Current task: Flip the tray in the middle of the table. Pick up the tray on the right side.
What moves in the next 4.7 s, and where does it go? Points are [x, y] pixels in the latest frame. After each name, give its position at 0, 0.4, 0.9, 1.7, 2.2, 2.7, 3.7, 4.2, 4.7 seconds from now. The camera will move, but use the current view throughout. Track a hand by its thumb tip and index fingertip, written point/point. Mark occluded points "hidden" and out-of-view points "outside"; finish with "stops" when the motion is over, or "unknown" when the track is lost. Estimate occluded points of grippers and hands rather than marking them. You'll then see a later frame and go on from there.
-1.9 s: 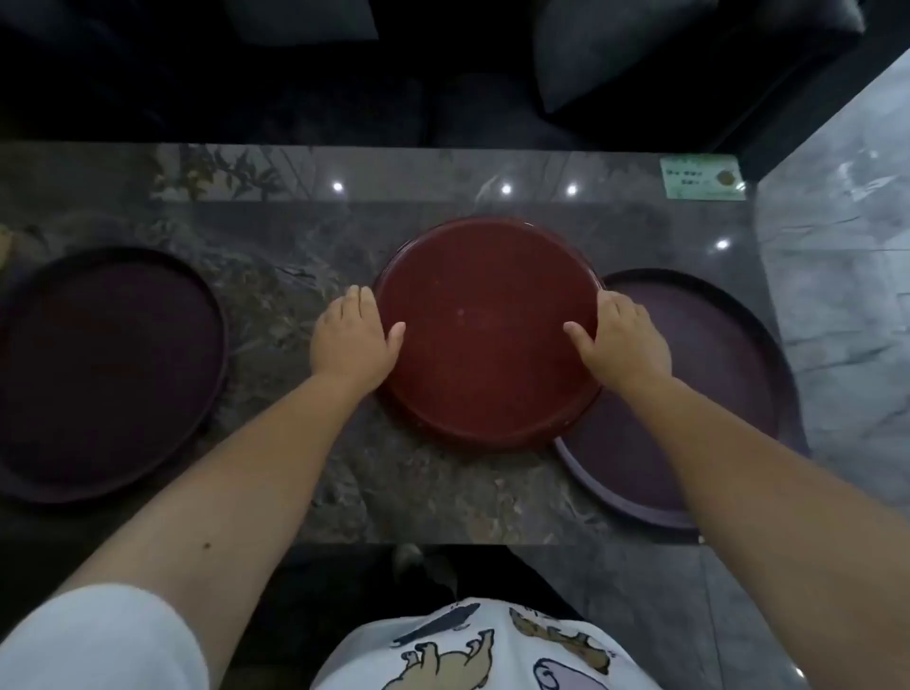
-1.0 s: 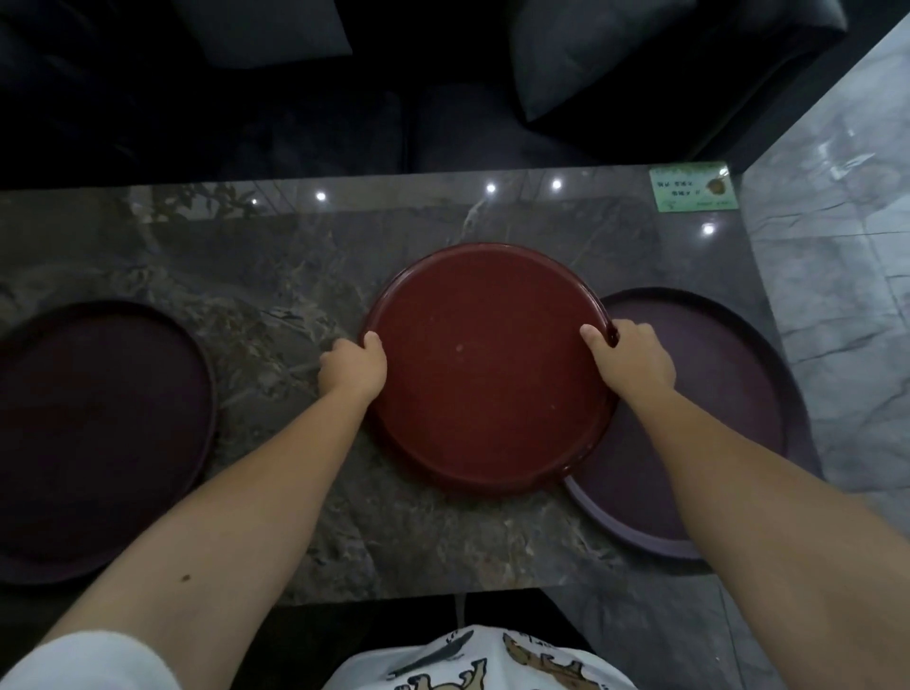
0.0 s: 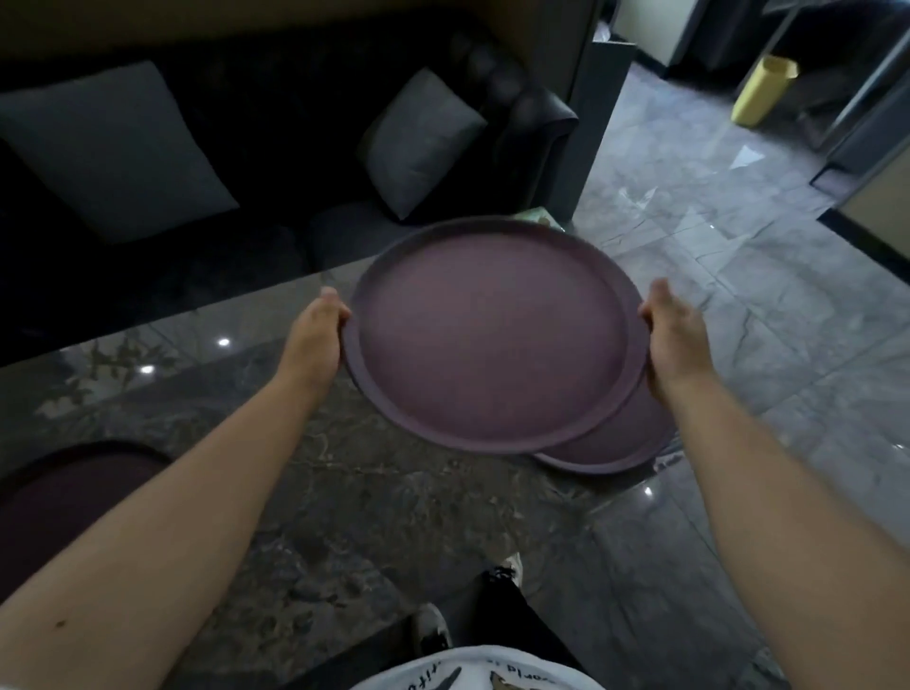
round purple tray with red underside: [495, 336] [454, 356] [351, 353] [342, 361] [338, 353] stops
round purple tray: [620, 435] [620, 435] [620, 435] [620, 435] [620, 435] [620, 435] [580, 375] [549, 338] [421, 352]
left hand: [335, 289]/[351, 327] [332, 352]/[315, 350] [239, 382]/[223, 387] [239, 383]/[213, 397] [400, 391]/[369, 349] [510, 391]/[486, 348] [488, 372]/[462, 363] [450, 345]/[422, 338] [305, 370]/[282, 379]
right hand: [656, 279]/[644, 318] [573, 333]/[584, 328] [438, 313]/[452, 309] [421, 318]/[445, 313] [478, 365]/[501, 324] [594, 380]/[623, 348] [653, 372]/[674, 359] [628, 325]/[648, 314] [510, 315]/[529, 302]

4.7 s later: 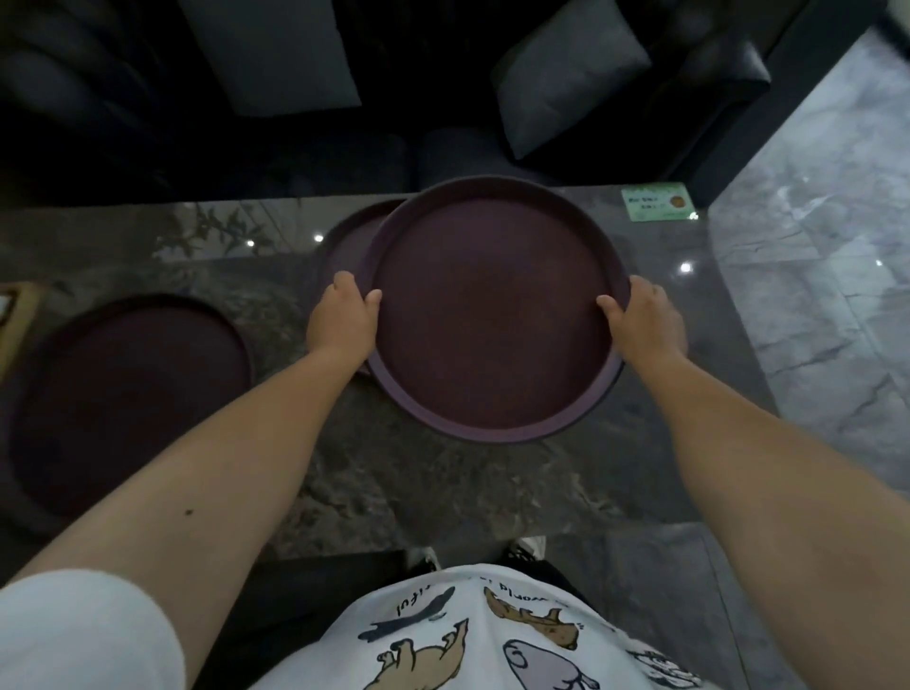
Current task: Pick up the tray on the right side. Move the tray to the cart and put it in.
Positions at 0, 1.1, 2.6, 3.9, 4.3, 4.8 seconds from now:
round purple tray: [493, 309] [415, 286] [248, 311] [133, 403] [140, 406] [129, 368]
left hand: [374, 289]/[350, 291] [319, 290]/[296, 297] [114, 358]/[97, 390] [10, 460]/outside [16, 459]/outside outside
right hand: [604, 298]/[630, 290] [492, 262]/[520, 251] [323, 246]/[354, 233] [210, 338]/[246, 321] [216, 340]/[256, 326] [220, 307]/[265, 301]

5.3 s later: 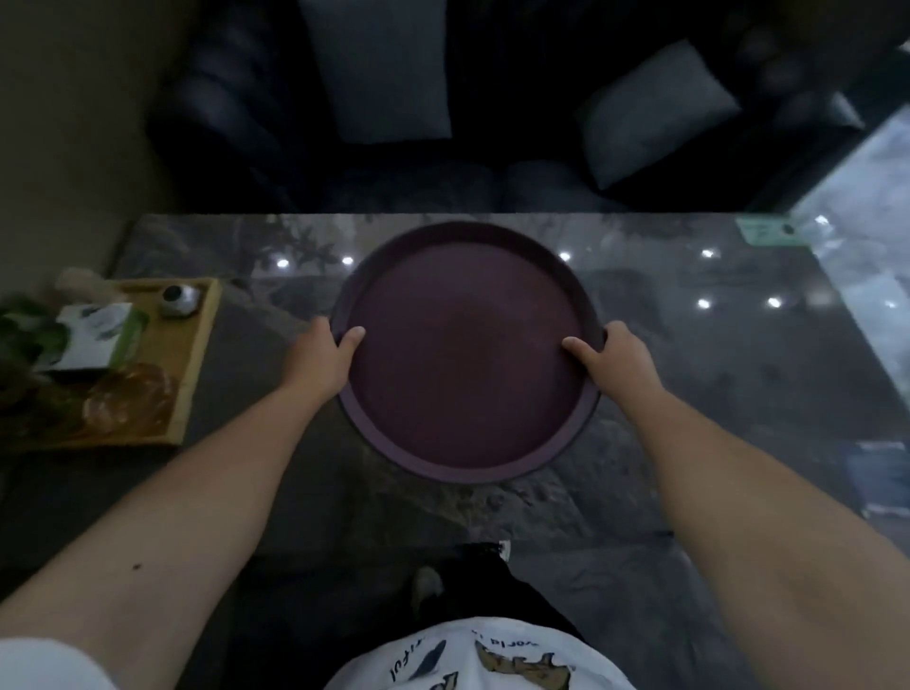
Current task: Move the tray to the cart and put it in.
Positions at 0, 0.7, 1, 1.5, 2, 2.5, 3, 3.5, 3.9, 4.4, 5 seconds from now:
round purple tray: [466, 351] [761, 472] [900, 565] outside outside outside outside outside outside outside outside
left hand: [357, 327]/[332, 338] [666, 379]/[628, 372] [804, 442]/[759, 426] outside/[902, 502] outside outside outside outside outside outside outside
right hand: [564, 339]/[599, 346] [904, 534]/outside outside outside outside outside outside outside outside outside outside

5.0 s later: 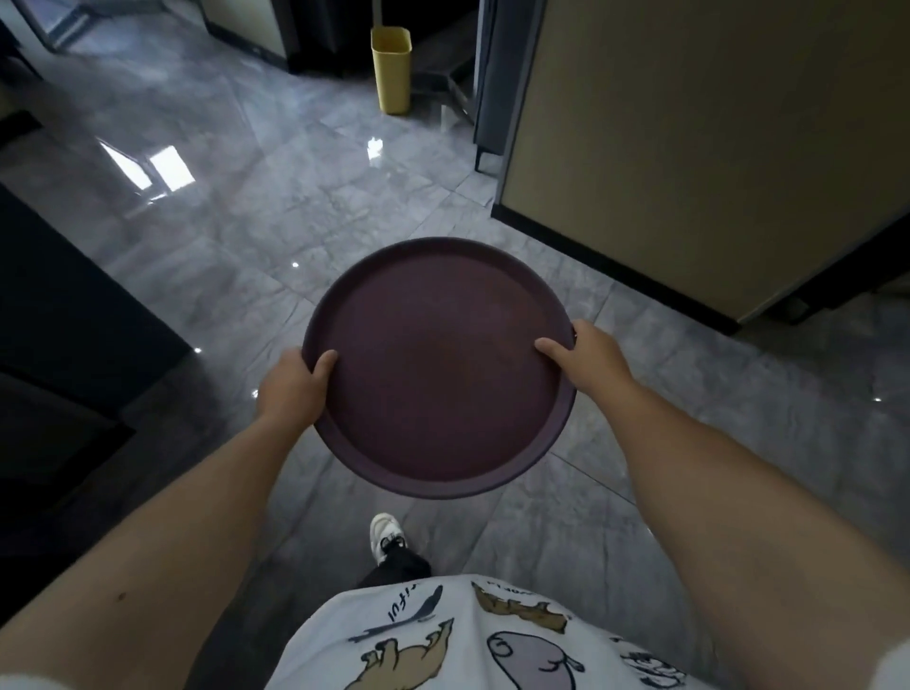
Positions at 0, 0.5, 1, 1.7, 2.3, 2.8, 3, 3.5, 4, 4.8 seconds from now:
round purple tray: [439, 367] [370, 227] [337, 124] [220, 38] outside outside outside outside outside outside
left hand: [331, 350]/[308, 367] [273, 214]/[257, 238] [252, 128]/[240, 153] [134, 35]/[129, 60] [34, 13]/[36, 39] outside outside outside outside outside
right hand: [536, 336]/[557, 338] [446, 188]/[471, 201] [391, 84]/[413, 92] [270, 3]/[293, 15] outside outside outside outside outside outside

